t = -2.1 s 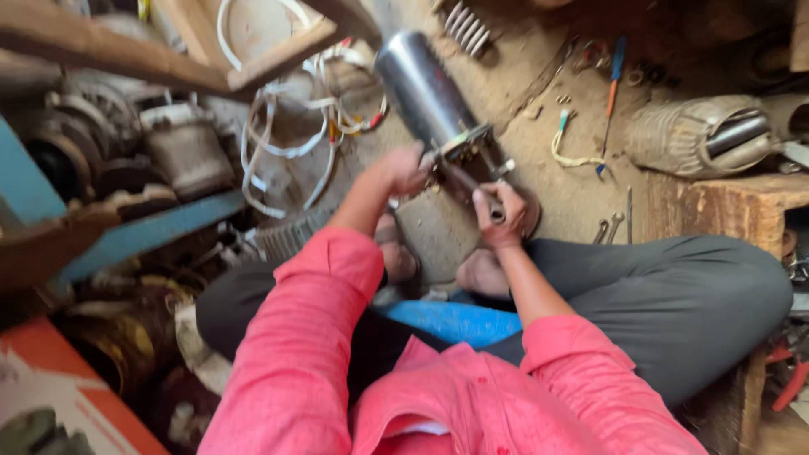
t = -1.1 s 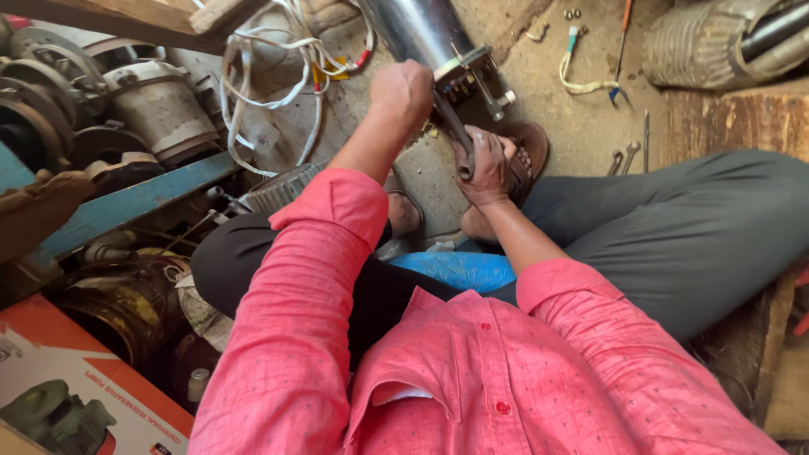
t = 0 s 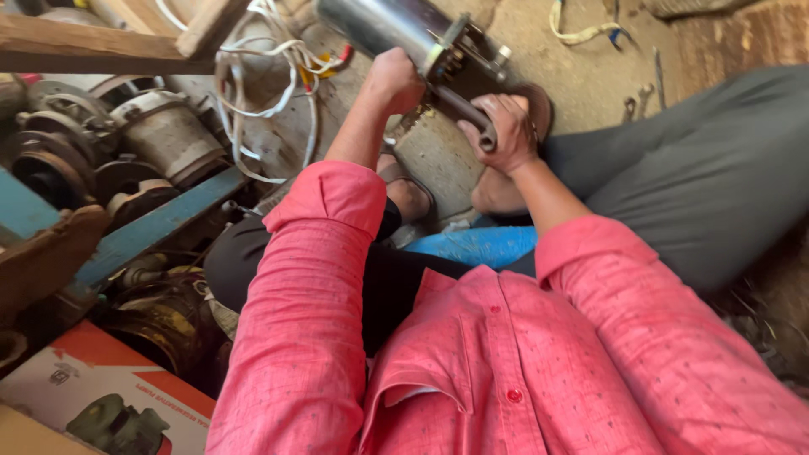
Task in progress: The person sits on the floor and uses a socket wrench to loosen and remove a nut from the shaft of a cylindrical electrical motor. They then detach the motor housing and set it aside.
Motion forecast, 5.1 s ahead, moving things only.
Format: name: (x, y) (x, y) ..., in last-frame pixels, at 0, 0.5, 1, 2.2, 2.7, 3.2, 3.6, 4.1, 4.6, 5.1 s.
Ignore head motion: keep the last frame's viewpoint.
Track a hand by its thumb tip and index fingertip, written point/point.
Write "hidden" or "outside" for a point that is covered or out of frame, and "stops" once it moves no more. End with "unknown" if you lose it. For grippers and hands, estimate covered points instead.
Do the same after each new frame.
steel cylindrical motor: (398, 25) (397, 28) (394, 32) (391, 29) (411, 47) (420, 53) (415, 58) (409, 54) (398, 49) (392, 35)
L-shaped socket wrench: (466, 111) (466, 108) (464, 111) (482, 90) (471, 83) (467, 82) (467, 79) (459, 71) (454, 87) (464, 88)
small steel spanner: hidden hidden hidden (368, 62) (409, 29) (404, 35) (400, 39) (395, 44) (390, 55) (396, 56)
left hand: (414, 80)/(407, 83) (412, 96)/(405, 98) (405, 114)/(399, 116) (370, 58)/(363, 50) (390, 23)/(386, 14) (412, 31)/(409, 26) (418, 36)/(415, 32) (412, 36)/(400, 40) (401, 55)/(382, 67) (392, 74)/(380, 80)
right hand: (462, 124)/(473, 108) (463, 113)/(472, 107) (464, 114)/(470, 112) (481, 102)/(492, 91) (470, 94)/(482, 81) (468, 94)/(478, 79) (466, 90)/(475, 77) (459, 91)/(468, 70) (448, 103)/(467, 81) (464, 94)/(474, 84)

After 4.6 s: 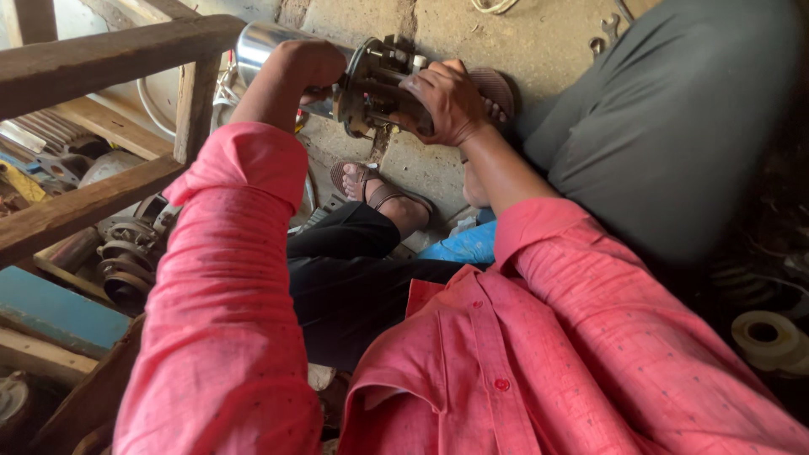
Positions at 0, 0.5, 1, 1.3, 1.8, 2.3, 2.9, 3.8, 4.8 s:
steel cylindrical motor: (341, 78) (336, 66) (336, 67) (329, 59) (322, 53) (329, 52) (328, 62) (354, 69) (337, 67)
L-shaped socket wrench: (394, 97) (402, 95) (401, 94) (401, 91) (404, 82) (405, 81) (408, 82) (407, 86) (400, 88)
small steel spanner: (336, 87) (343, 85) (349, 82) (353, 81) (347, 76) (341, 84) (335, 94) hidden (353, 87)
left hand: (346, 82)/(333, 100) (349, 100)/(341, 109) (335, 95)/(334, 96) (350, 79)/(351, 96) (330, 54)/(352, 82) (352, 65)/(345, 77) (326, 101)/(325, 109) (360, 60)/(354, 71) (343, 85)/(342, 91)
right hand: (394, 114)/(406, 86) (403, 101)/(412, 87) (409, 100)/(413, 89) (411, 99)/(415, 85) (414, 92)/(418, 77) (416, 92)/(418, 74) (415, 91)/(420, 75) (409, 96)/(417, 77) (409, 95)/(412, 82)

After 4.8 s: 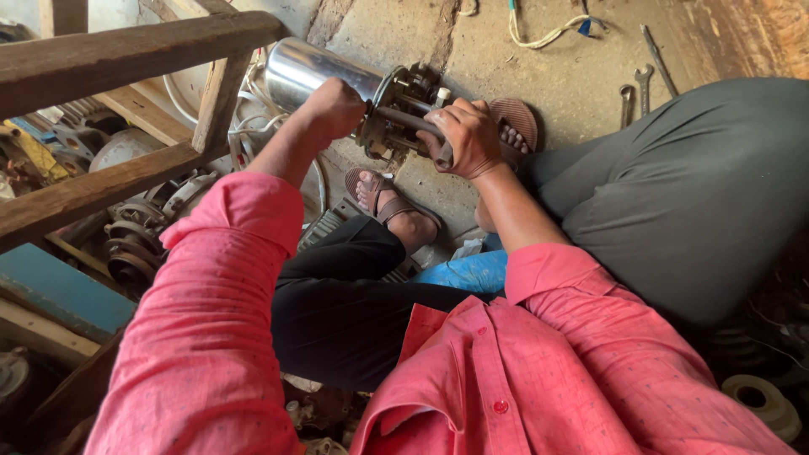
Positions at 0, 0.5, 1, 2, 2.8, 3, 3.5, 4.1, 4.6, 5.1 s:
steel cylindrical motor: (354, 86) (357, 88) (358, 100) (360, 106) (324, 87) (323, 89) (317, 93) (315, 94) (334, 104) (335, 101)
L-shaped socket wrench: (415, 124) (413, 121) (447, 104) (442, 100) (437, 95) (433, 97) (433, 98) (431, 102) (457, 103) (448, 112)
small steel spanner: (368, 107) hidden hidden hidden hidden hidden hidden hidden (319, 155) (357, 141)
left hand: (358, 104)/(357, 110) (358, 104)/(349, 113) (360, 54)/(355, 61) (378, 84)/(373, 91) (398, 89)/(383, 78) (390, 88)/(383, 82) (387, 94)/(381, 92) (375, 86)/(376, 84) (310, 138)/(318, 142) (369, 133)/(367, 136)
right hand: (423, 132)/(428, 120) (424, 132)/(427, 116) (453, 115)/(460, 101) (444, 108)/(449, 92) (435, 101)/(456, 94) (437, 100)/(452, 98) (437, 97)/(449, 102) (438, 110)/(443, 97) (452, 85)/(460, 86) (451, 109)/(457, 107)

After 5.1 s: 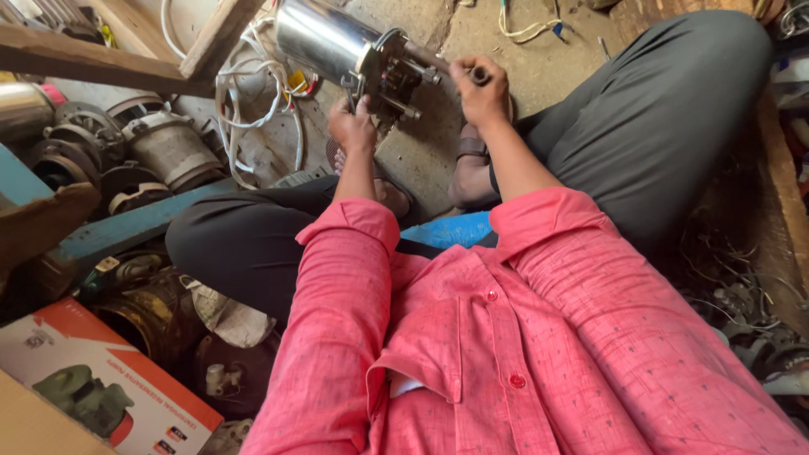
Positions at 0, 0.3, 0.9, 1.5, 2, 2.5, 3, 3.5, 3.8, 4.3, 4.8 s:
steel cylindrical motor: (341, 45) (345, 24) (347, 25) (350, 26) (349, 23) outside outside outside (348, 1) (345, 0) outside
L-shaped socket wrench: (445, 64) (421, 79) (422, 84) (431, 74) (429, 67) (436, 45) (428, 48) (427, 55) (430, 63) (430, 73) (439, 79)
small steel spanner: (353, 91) (358, 56) (364, 41) (367, 35) (368, 35) (378, 35) (384, 48) (387, 53) (384, 57) (379, 74) (379, 84)
left hand: (366, 84)/(362, 90) (375, 51)/(368, 63) (381, 38)/(373, 54) (386, 32)/(380, 48) (387, 29)/(378, 45) (380, 17)/(384, 29) (384, 62)/(383, 37) (388, 65)/(393, 46) (384, 54)/(383, 42) (387, 55)/(389, 63) (387, 60)/(390, 73)
right hand: (448, 60)/(453, 63) (428, 90)/(431, 71) (436, 97)/(435, 79) (441, 89)/(442, 68) (430, 73)/(430, 57) (441, 23)/(451, 44) (429, 30)/(442, 49) (431, 38)/(446, 55) (431, 55)/(445, 63) (430, 59)/(443, 67) (446, 70)/(458, 77)

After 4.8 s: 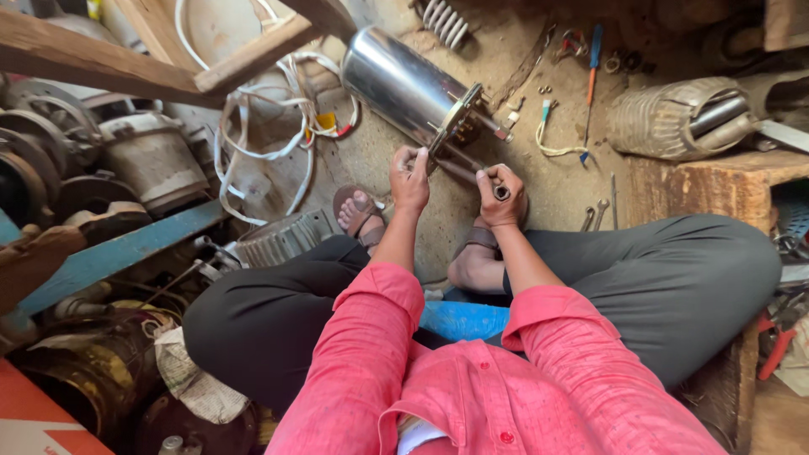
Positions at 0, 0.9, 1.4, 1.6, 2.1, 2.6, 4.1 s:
steel cylindrical motor: (415, 94) (426, 80) (426, 80) (425, 74) (447, 96) (429, 159) (419, 158)
L-shaped socket wrench: (470, 176) (471, 168) (470, 157) (470, 151) (495, 116) (508, 158) (505, 164)
small steel spanner: (411, 162) (442, 206) (405, 157) (429, 144) (444, 121) hidden hidden
left hand: (426, 143)/(424, 154) (456, 192)/(451, 204) (424, 157)/(408, 137) (457, 142)/(433, 128) (464, 127)/(440, 123) (478, 184)/(439, 171) (477, 122)/(474, 119)
right hand: (480, 171)/(487, 179) (484, 170)/(484, 179) (483, 159)/(485, 169) (481, 150)/(485, 161) (514, 108)/(521, 120) (523, 144)/(520, 156) (526, 151)/(524, 162)

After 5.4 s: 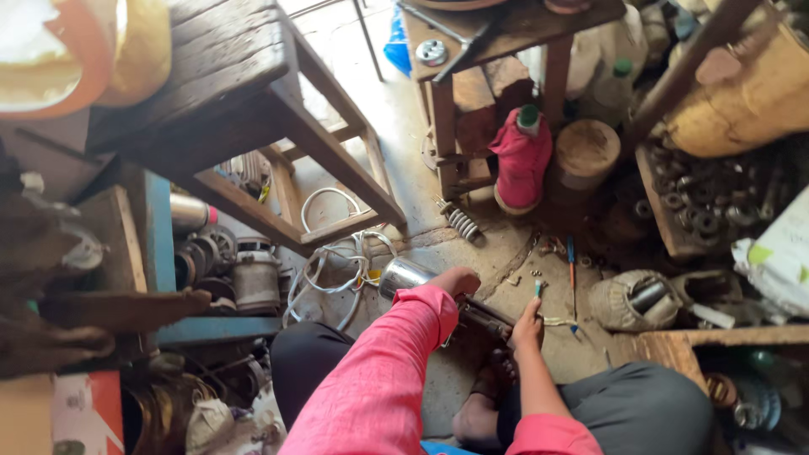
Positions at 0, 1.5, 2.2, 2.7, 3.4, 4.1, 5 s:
steel cylindrical motor: (410, 278) (416, 282) (430, 288) (434, 281) (433, 285) stops
L-shaped socket wrench: (490, 313) (503, 303) (503, 304) (514, 301) (512, 319) (503, 329) (497, 321)
left hand: (481, 286)/(481, 290) (478, 289)/(484, 288) (459, 329)/(459, 325) (468, 318)/(463, 317) (457, 320)/(460, 313) (460, 316)/(462, 310) (460, 302)/(458, 301)
right hand: (538, 293)/(524, 310) (536, 278)/(521, 304) (538, 278)/(525, 302) (550, 280)/(535, 302) (549, 298)/(537, 320) (539, 305)/(533, 327) (538, 301)/(518, 315)

